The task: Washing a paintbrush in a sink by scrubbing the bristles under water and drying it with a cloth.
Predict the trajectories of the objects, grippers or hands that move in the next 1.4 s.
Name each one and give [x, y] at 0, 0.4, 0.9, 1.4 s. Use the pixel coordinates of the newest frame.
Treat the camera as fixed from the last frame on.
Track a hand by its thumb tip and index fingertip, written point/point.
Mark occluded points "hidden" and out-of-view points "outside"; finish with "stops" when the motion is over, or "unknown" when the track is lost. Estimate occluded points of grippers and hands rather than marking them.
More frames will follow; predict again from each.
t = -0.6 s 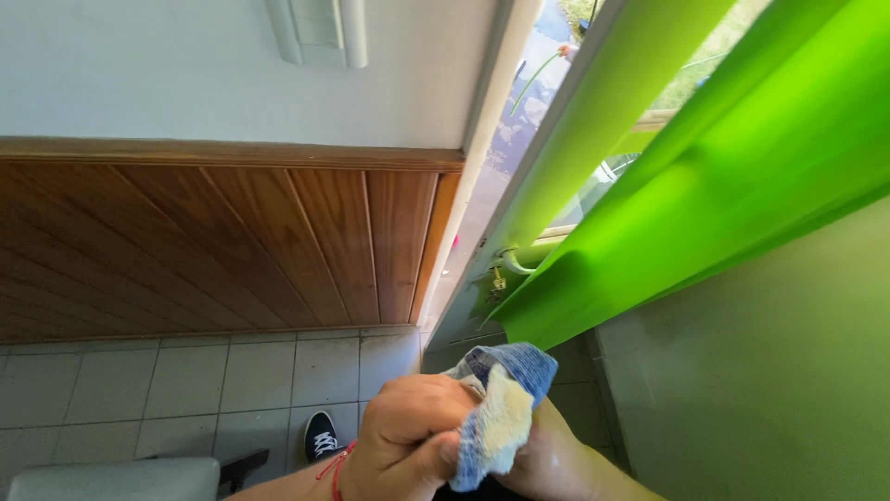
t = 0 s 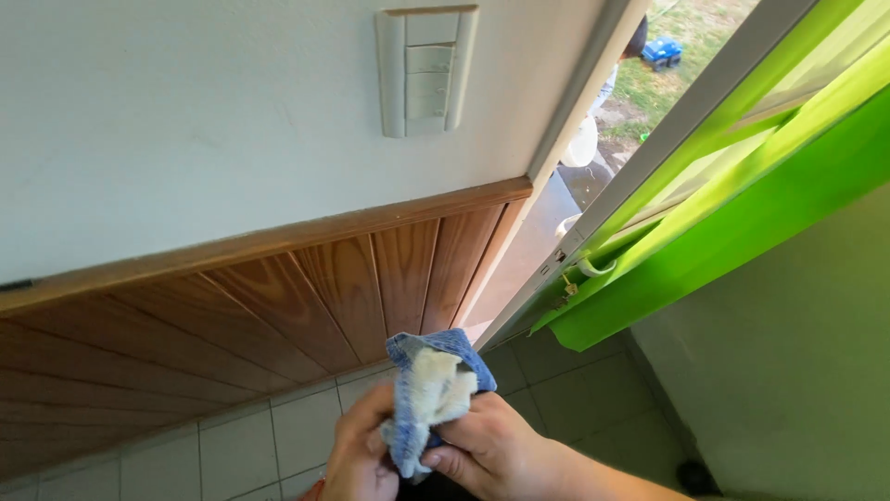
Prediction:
blue and white denim cloth: [434, 387] [300, 341] [311, 335] [277, 337]
blue-handled paintbrush: hidden [329, 413] [306, 374] hidden
left hand: [383, 429]/[423, 390] [314, 386]/[322, 354] [311, 360]/[323, 347] [259, 348]/[254, 364]
right hand: [433, 462]/[430, 448] [325, 434]/[326, 416] [310, 397]/[330, 395] [289, 373]/[280, 390]

